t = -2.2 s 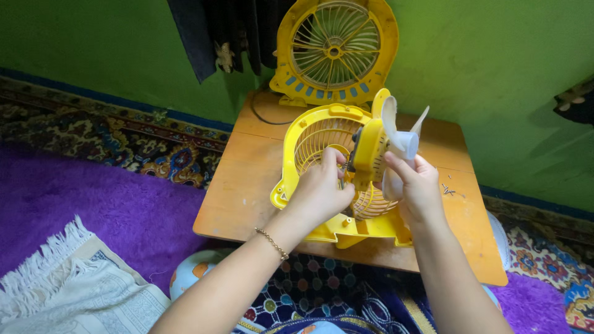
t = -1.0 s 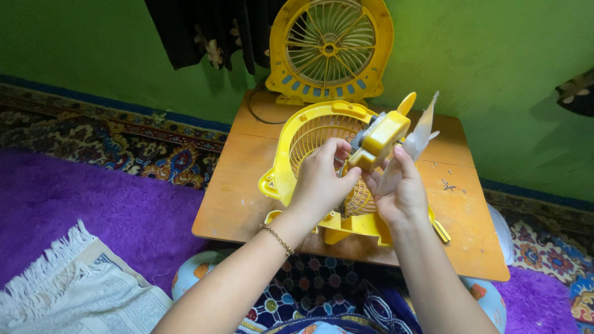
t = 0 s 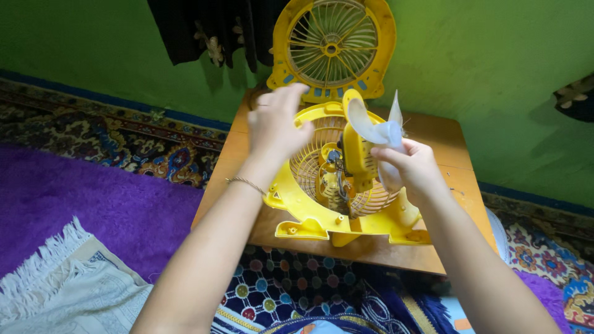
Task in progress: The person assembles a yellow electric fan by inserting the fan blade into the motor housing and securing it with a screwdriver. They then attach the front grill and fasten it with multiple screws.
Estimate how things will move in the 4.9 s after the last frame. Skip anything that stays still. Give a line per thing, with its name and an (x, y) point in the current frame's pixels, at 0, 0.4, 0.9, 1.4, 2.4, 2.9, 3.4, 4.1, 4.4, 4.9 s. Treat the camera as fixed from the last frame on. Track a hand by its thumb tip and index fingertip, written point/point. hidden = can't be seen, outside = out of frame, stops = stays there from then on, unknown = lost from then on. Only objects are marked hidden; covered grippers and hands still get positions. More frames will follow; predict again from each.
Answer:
yellow fan housing with rear grille: (342, 176) (340, 175) (353, 192) (359, 191) (363, 190) (365, 190) (367, 189) stops
translucent fan blade on yellow motor: (379, 144) (369, 148) (361, 160) (357, 167) (361, 166) (361, 169) (357, 170) (351, 170) stops
left hand: (306, 125)/(300, 89) (288, 156)/(290, 144) (303, 192)/(295, 175) (308, 200)/(299, 178) stops
right hand: (376, 153)/(376, 142) (367, 162)/(368, 158) (365, 175)/(367, 172) (359, 185)/(366, 178) (363, 186)/(370, 181) (369, 185)/(366, 169) (370, 188)/(359, 171) (346, 186)/(364, 160) (344, 183)/(364, 162) (342, 192)/(366, 163)

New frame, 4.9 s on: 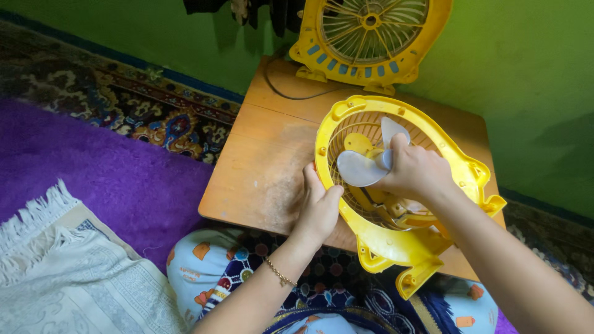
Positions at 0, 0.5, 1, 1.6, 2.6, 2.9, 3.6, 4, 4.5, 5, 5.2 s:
yellow fan housing with rear grille: (395, 184) (398, 184) (396, 185) (396, 185) (395, 186) (404, 189) (404, 192) (406, 194) (408, 201) stops
translucent fan blade on yellow motor: (381, 162) (382, 165) (397, 161) (402, 167) (389, 165) (396, 169) (394, 175) (395, 175) (398, 180) (406, 177) (406, 177)
left hand: (338, 187)/(325, 161) (340, 189)/(327, 164) (368, 186)/(383, 145) (364, 162)/(376, 151) (363, 163)/(372, 156) (372, 165)/(383, 165) (375, 174)/(387, 170) (379, 175)/(390, 170) (391, 186)/(393, 176) (375, 190)/(387, 176) (371, 193)/(380, 178)
right hand: (369, 182)/(398, 154) (373, 183)/(399, 156) (388, 182)/(394, 147) (418, 185)/(413, 180) (394, 199)/(405, 182) (397, 207)/(404, 186) (402, 229)/(403, 191) (398, 225)/(404, 195) (407, 229)/(417, 206) (413, 239)/(413, 196) (404, 238)/(408, 193)

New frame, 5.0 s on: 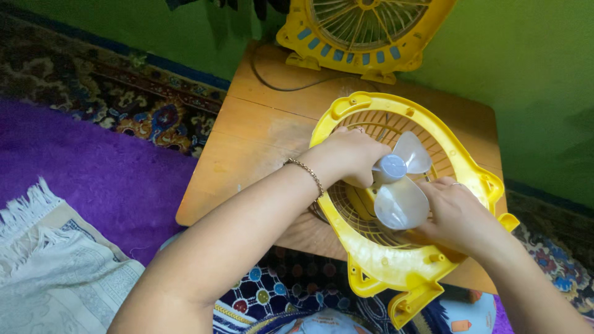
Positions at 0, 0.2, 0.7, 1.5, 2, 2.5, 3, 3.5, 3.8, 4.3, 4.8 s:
yellow fan housing with rear grille: (399, 190) (402, 191) (398, 190) (400, 188) (396, 186) (391, 184) (354, 184) (329, 173) (341, 174) (338, 173) (334, 174)
translucent fan blade on yellow motor: (393, 169) (392, 169) (383, 170) (383, 168) (377, 168) (371, 161) (371, 161) (371, 161) (396, 162) (392, 169) (384, 171)
left hand: (366, 181)/(379, 166) (361, 184)/(372, 168) (379, 180)/(373, 168) (380, 169)/(373, 161) (383, 179)/(386, 160) (337, 146)/(327, 93) (315, 119)/(341, 99) (352, 101)/(387, 84) (352, 184)/(373, 147) (342, 180)/(362, 177) (334, 180)/(358, 181)
right hand: (404, 231)/(405, 187) (394, 231)/(401, 184) (399, 222)/(402, 182) (385, 217)/(397, 193) (393, 212)/(401, 185) (447, 191)/(448, 171) (432, 231)/(433, 213) (417, 177)/(423, 171) (408, 150)/(404, 140) (411, 168)/(405, 153) (412, 167)/(407, 150)

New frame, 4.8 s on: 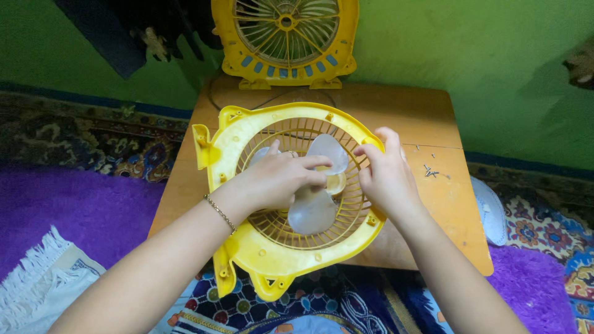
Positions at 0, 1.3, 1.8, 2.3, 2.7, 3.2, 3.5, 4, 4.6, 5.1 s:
yellow fan housing with rear grille: (292, 187) (315, 188) (316, 187) (307, 190) (306, 191) (309, 194) (306, 194) (304, 196) (308, 191) (309, 187)
translucent fan blade on yellow motor: (316, 180) (316, 176) (317, 176) (321, 172) (324, 178) (320, 181) (320, 180) (316, 185) (311, 182) (303, 180)
left hand: (289, 194)/(312, 191) (296, 203)/(336, 160) (298, 207)/(334, 150) (253, 189)/(245, 159) (252, 190)/(259, 169) (251, 193)/(260, 174) (252, 193)/(260, 176) (250, 191)/(256, 173) (258, 183)/(258, 166) (256, 172)/(242, 138)
right hand: (368, 168)/(360, 152) (362, 180)/(337, 168) (354, 184)/(341, 171) (348, 196)/(331, 176) (357, 197)/(335, 177) (357, 180)/(347, 146) (301, 221)/(269, 165) (302, 224)/(267, 166) (304, 220)/(270, 168) (299, 215)/(269, 164)

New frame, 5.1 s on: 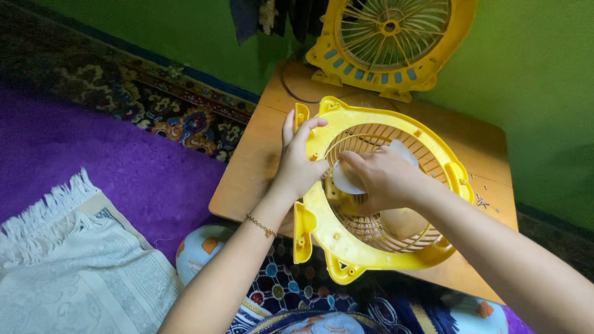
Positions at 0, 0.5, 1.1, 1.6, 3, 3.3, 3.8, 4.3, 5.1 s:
yellow fan housing with rear grille: (382, 189) (381, 189) (379, 188) (377, 194) (397, 227) (396, 228) (407, 223) stops
translucent fan blade on yellow motor: (385, 181) (383, 183) (441, 212) stops
yellow and black screwdriver: (480, 251) (480, 251) (480, 251) (467, 237) (457, 240) (456, 242) (445, 237) (439, 224) (444, 217)
left hand: (324, 162)/(323, 125) (324, 165)/(325, 133) (321, 169)/(320, 130) (320, 169)/(330, 138) (346, 189)/(356, 161) (348, 188)/(357, 160) (380, 194)/(403, 167) (439, 243)/(441, 234) (436, 232)/(443, 223)
right hand: (360, 214)/(340, 157) (365, 219)/(341, 162) (504, 164)/(510, 140) (466, 243)/(469, 239) (472, 254)/(471, 235) (469, 258)/(468, 236) (448, 251)/(451, 233) (467, 248)/(456, 218) (473, 239)/(456, 207)

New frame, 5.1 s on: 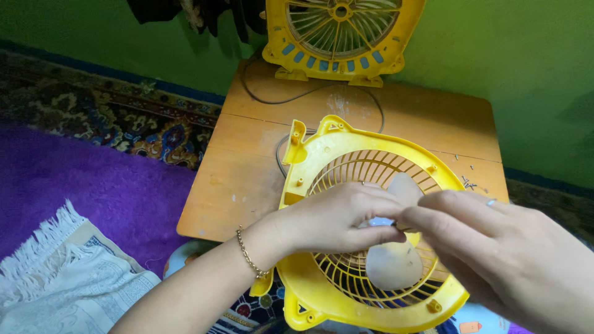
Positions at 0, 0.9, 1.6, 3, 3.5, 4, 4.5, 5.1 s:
yellow and black screwdriver: (400, 225) (418, 229) (429, 221) (396, 237) (378, 234) (395, 225) (395, 217) (406, 228)
left hand: (397, 240)/(405, 228) (407, 236)/(422, 210) (417, 236)/(414, 192) (405, 251)/(408, 210) (403, 243)/(392, 226) (402, 243)/(411, 223) (405, 234)/(402, 215) (417, 250)/(412, 216)
right hand: (432, 248)/(409, 215) (440, 251)/(423, 220) (424, 231)/(435, 206) (429, 257)/(420, 226) (411, 247)/(416, 223) (438, 252)/(429, 223) (413, 237)/(423, 211) (436, 251)/(425, 216)

